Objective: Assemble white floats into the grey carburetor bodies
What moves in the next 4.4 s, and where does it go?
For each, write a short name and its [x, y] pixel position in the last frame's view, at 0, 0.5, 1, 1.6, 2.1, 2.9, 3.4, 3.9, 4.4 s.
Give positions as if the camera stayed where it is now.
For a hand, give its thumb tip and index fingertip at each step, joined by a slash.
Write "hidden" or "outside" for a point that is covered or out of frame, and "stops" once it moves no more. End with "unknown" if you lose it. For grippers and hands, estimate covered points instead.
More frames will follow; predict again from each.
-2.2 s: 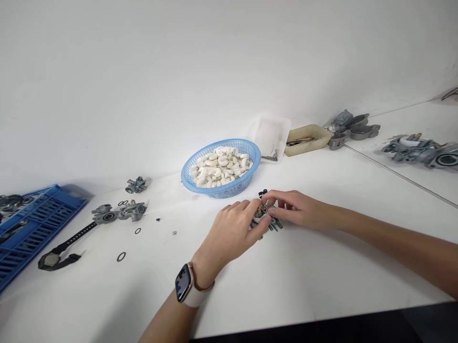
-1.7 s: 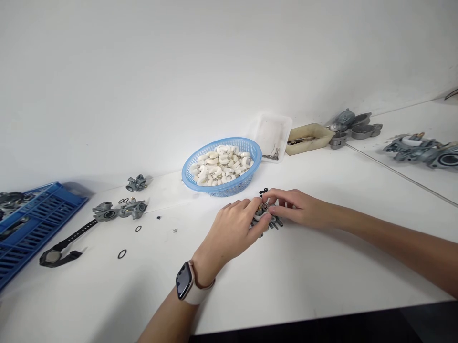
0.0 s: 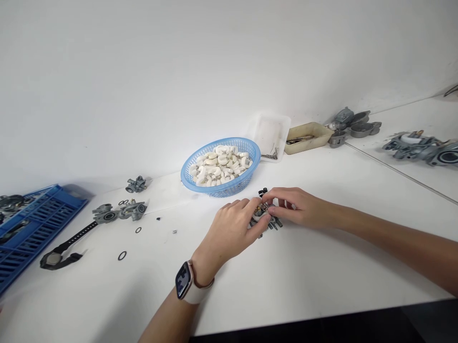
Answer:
right hand: [267, 209]/[259, 207] [267, 209]/[259, 206] [266, 209]/[258, 206] [266, 209]/[258, 206] [267, 209]/[258, 206] [268, 210]/[259, 207] [268, 210]/[261, 209] [269, 212]/[263, 210] [276, 213]/[267, 208]

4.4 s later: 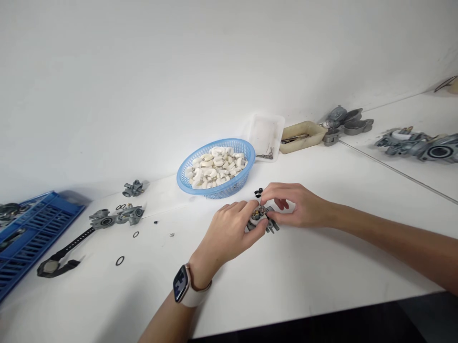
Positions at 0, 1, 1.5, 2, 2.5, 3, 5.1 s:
grey carburetor body with white float: [260, 218] [262, 219] [260, 224] [360, 140] [457, 152] outside hidden
left hand: [263, 218]/[259, 216] [264, 219]/[259, 217] [249, 205]/[248, 200] [262, 216]/[260, 211] [270, 222]/[267, 216] [271, 222]/[266, 216] [107, 209]/[101, 204]
right hand: [271, 213]/[261, 208] [272, 213]/[262, 213] [267, 235]/[253, 214] [340, 152]/[341, 134] [436, 154]/[446, 138] [446, 153]/[449, 138] unknown

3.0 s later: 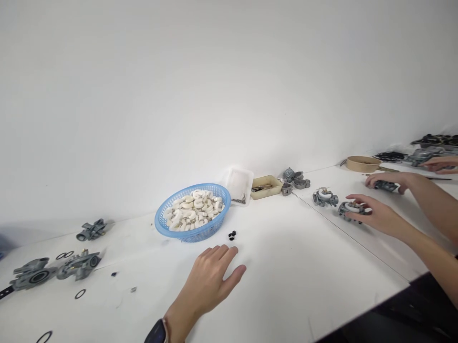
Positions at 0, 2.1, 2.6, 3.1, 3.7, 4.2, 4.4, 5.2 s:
grey carburetor body: [32, 274] [31, 274] [35, 274] [26, 281] [132, 206] [270, 231] [266, 238] [258, 253]
left hand: [241, 264]/[238, 259] [51, 259]/[45, 252] [54, 265]/[49, 257] [42, 274]/[34, 265] [140, 216]/[139, 190] [271, 243]/[270, 223] [268, 250]/[266, 227] [269, 269]/[256, 239]

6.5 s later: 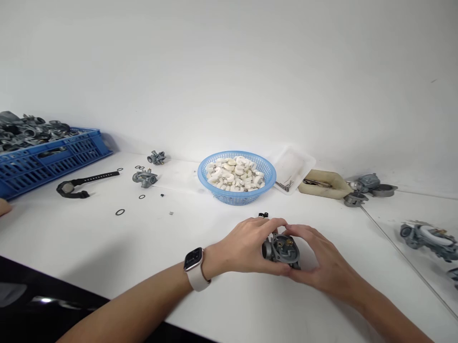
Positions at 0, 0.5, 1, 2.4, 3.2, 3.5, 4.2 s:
white plastic float: hidden hidden [254, 177] hidden [285, 254] [284, 253] [278, 250]
left hand: [290, 275]/[289, 230] [285, 281]/[290, 239] [288, 278]/[280, 245] [288, 282]/[282, 243] [280, 272]/[278, 241] [277, 268]/[273, 231] [294, 288]/[285, 236]
right hand: [285, 267]/[285, 228] [301, 220]/[301, 196] [260, 179]/[251, 181] [285, 216]/[285, 216] [297, 262]/[281, 241] [294, 263]/[278, 239] [306, 209]/[303, 203]

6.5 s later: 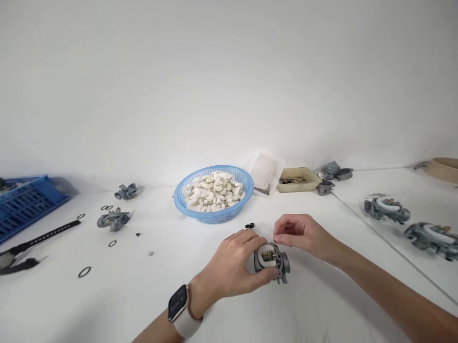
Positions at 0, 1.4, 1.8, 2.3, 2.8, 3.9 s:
left hand: [276, 273]/[271, 249] [277, 265]/[273, 255] stops
right hand: [274, 237]/[278, 238] [275, 243]/[272, 242] [282, 261]/[270, 246] [281, 263]/[272, 246] [281, 263]/[274, 250] [281, 263]/[276, 253]

